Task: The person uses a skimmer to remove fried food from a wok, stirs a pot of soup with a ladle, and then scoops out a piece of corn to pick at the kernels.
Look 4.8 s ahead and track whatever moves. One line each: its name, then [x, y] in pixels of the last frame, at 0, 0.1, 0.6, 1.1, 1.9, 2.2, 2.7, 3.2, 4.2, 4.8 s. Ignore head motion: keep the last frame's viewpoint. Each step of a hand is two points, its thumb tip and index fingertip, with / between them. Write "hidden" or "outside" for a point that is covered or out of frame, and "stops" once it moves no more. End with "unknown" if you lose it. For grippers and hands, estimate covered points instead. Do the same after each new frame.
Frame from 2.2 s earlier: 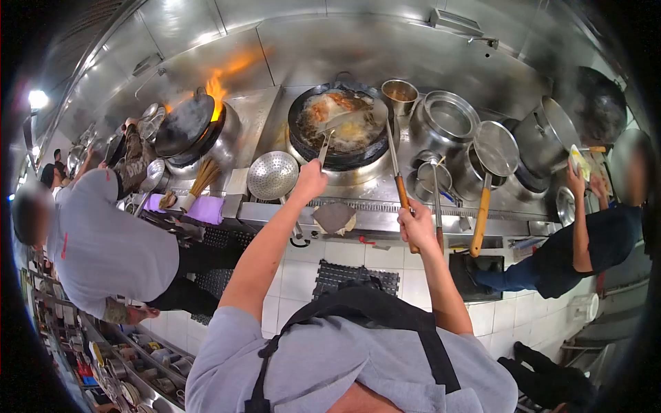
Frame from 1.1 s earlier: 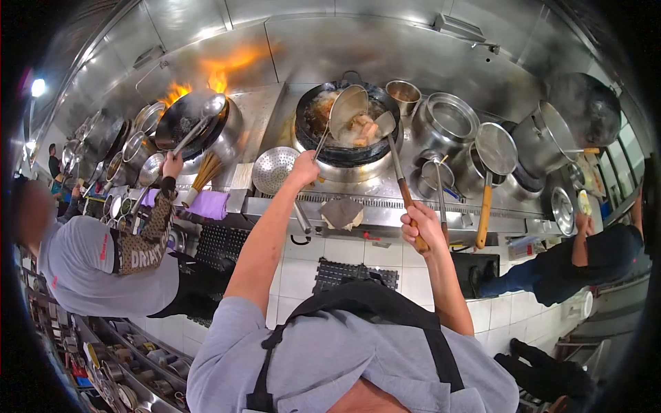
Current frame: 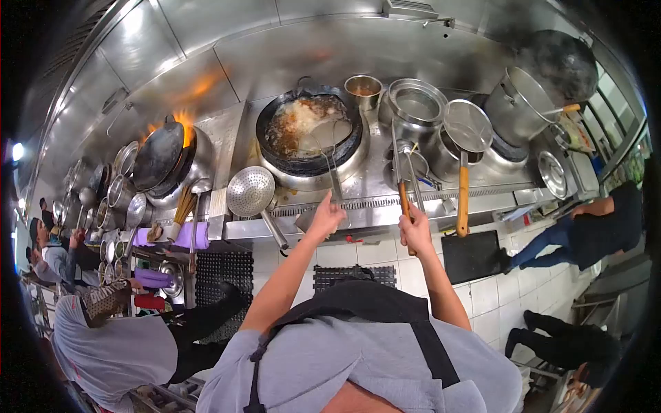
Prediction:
wire mesh skimmer with metal handle: [329, 139] [329, 139] [329, 139] [329, 139] [338, 117] [342, 100] [338, 89] [313, 108] [299, 124] [287, 98]
wok spatula with wooden handle: [401, 182] [392, 179] [376, 186] [326, 179] stops
perforated steel strainer ladle: [252, 193] [252, 193] [252, 193] [252, 193] [252, 193] [252, 193] [252, 193] [252, 196] [235, 174] [246, 135]
left hand: [342, 214]/[332, 195] [341, 231]/[336, 218] [288, 342]/[286, 343] [303, 312]/[299, 309] [366, 257]/[365, 242] [354, 265]/[351, 255] [275, 282]/[279, 280] [273, 235]/[272, 234] [245, 237]/[243, 235] [248, 194]/[247, 192]
right hand: [401, 217]/[406, 202] [396, 219]/[400, 204] [382, 219]/[391, 201] [347, 199]/[358, 181] [394, 161]/[387, 144] [396, 149]/[391, 136] [372, 144]/[365, 137] [325, 158]/[320, 154] [309, 161]/[308, 158] [325, 150]/[319, 147]

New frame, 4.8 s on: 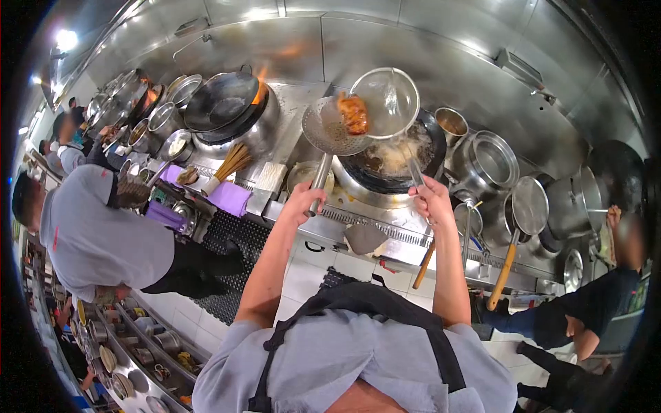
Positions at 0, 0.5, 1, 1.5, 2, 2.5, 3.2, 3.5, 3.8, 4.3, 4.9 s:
wire mesh skimmer with metal handle: [386, 106] [428, 118] [410, 118] [388, 132] [380, 135] [366, 123] [403, 121] [421, 135] [403, 143] [397, 143] [419, 125]
perforated steel strainer ladle: [336, 127] [315, 144] [303, 171] [306, 173] [308, 171] [311, 166] [311, 185] stops
left hand: [323, 194]/[321, 192] [299, 214]/[299, 212] [292, 236]/[291, 234] [295, 237]/[293, 236] [296, 233]/[296, 232] [300, 228]/[298, 228] [299, 241]/[299, 238] [286, 250]/[292, 250] [296, 298]/[296, 298] [303, 292]/[303, 290] [304, 298]/[303, 298]
right hand: [421, 188]/[416, 181] [437, 173]/[432, 168] [416, 174]/[412, 168] [393, 178]/[391, 178] [394, 197]/[391, 197] [392, 209]/[385, 199] [427, 205]/[426, 188] [429, 192]/[425, 190] [420, 195]/[417, 196] [427, 214]/[421, 207] [449, 200]/[449, 183]

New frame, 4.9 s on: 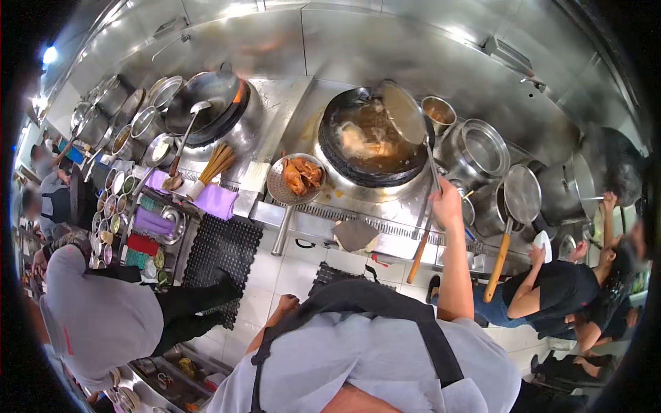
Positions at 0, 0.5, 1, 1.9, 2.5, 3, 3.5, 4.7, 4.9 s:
wire mesh skimmer with metal handle: [406, 116] [396, 111] [362, 116] [403, 113] [381, 140] [379, 135] stops
left hand: [298, 298]/[297, 297] [300, 301]/[299, 301] [310, 298]/[310, 297] [328, 298]/[327, 299] [375, 307]/[372, 306] [472, 349]/[471, 345] [530, 364]/[532, 362] [573, 322]/[575, 313] [575, 305]/[575, 298]
right hand: [441, 194]/[439, 176] [413, 162]/[409, 161] [394, 164]/[391, 163] [446, 174]/[446, 158] [460, 250]/[461, 235] [529, 359]/[528, 352] [569, 348]/[570, 342] [571, 282]/[570, 278] [575, 269]/[575, 264]

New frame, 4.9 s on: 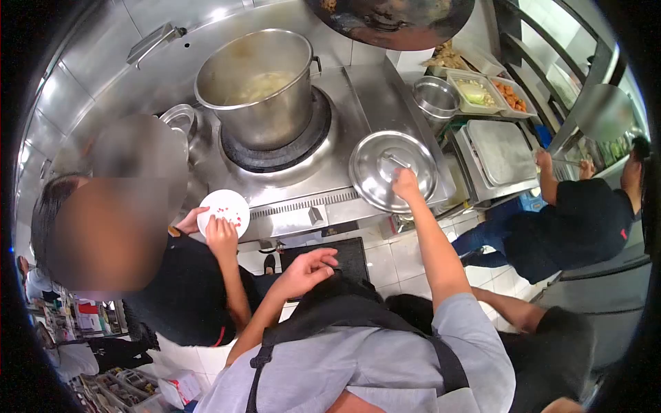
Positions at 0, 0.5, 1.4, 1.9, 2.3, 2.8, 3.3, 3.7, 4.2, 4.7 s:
large steel pot lid: [393, 170] [391, 174] [261, 75] [260, 79] [260, 79] [293, 89] [392, 128] [414, 131] [415, 118] [397, 84]
large steel stockpot: [258, 87] [258, 87] [258, 87] [260, 99] [263, 103] [292, 107] [389, 139] [409, 141] [414, 133] [414, 133]
left hand: [329, 272]/[335, 254] [308, 202]/[308, 187] [192, 104]/[194, 106] [203, 84]/[209, 86] [204, 85]/[212, 86] [213, 86]/[225, 85] [314, 119]/[328, 125] [340, 120]/[349, 130] [338, 156]/[342, 159] [294, 297]/[297, 301]
right hand: [396, 182]/[395, 172] [389, 161]/[392, 156] [237, 51]/[246, 42] [314, 24]/[316, 26] [318, 59]/[314, 66] [364, 70]/[362, 76] [449, 108]/[442, 113] [474, 116]/[463, 118] [433, 110]/[426, 95] [403, 63]/[399, 57]

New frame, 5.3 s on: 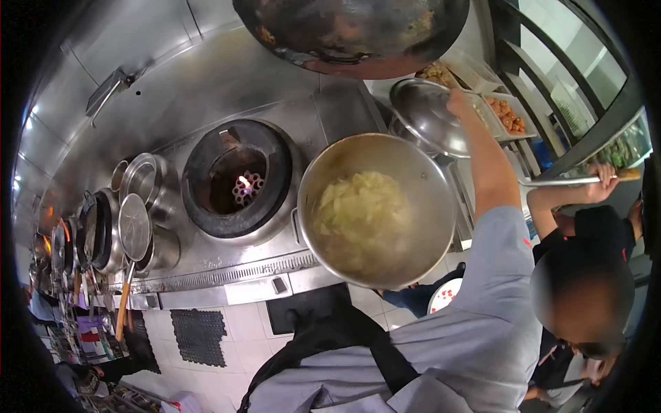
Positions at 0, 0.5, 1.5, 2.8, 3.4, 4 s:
large steel pot lid: [436, 118] [445, 127] [497, 182] outside hidden hidden
left hand: [269, 362]/[270, 366] [258, 344]/[261, 345] [259, 332]/[258, 333] [273, 389]/[279, 388] outside/[270, 409] outside
right hand: [451, 100]/[451, 99] [450, 114]/[452, 113] [505, 180]/[510, 179] [208, 371]/[202, 355] [186, 383]/[183, 375] [87, 342]/[89, 340]

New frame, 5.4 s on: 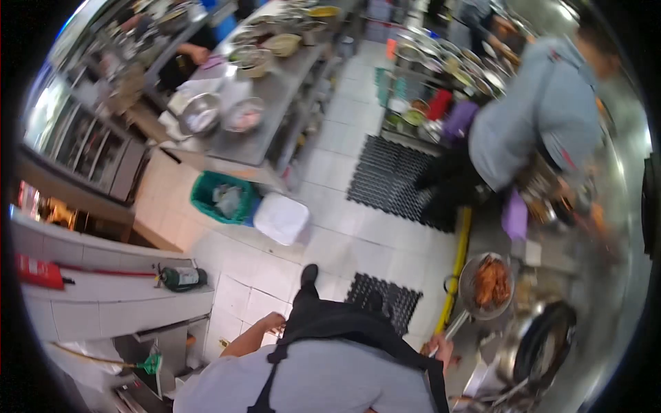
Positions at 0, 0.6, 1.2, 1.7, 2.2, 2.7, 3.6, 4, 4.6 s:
wire mesh skimmer with metal handle: hidden hidden hidden hidden [546, 355] [546, 355] [565, 380] [556, 375] [554, 366]
perforated steel strainer ladle: [486, 286] [205, 103] [192, 86] [322, 156] [523, 321] [537, 303] stops
left hand: [285, 322]/[286, 324] [233, 282]/[235, 282] [238, 311]/[241, 311] [255, 264]/[256, 265] [316, 262]/[317, 263] [366, 302]/[366, 298] [456, 305]/[452, 304] [417, 319]/[413, 315] [535, 351]/[529, 354]
right hand: [437, 335]/[439, 335] [233, 168]/[236, 166] [218, 129]/[227, 120] [329, 257]/[333, 246] [477, 339]/[474, 342] [503, 311]/[497, 315] outside/[528, 412] [525, 402]/[525, 399] [518, 403]/[520, 399]

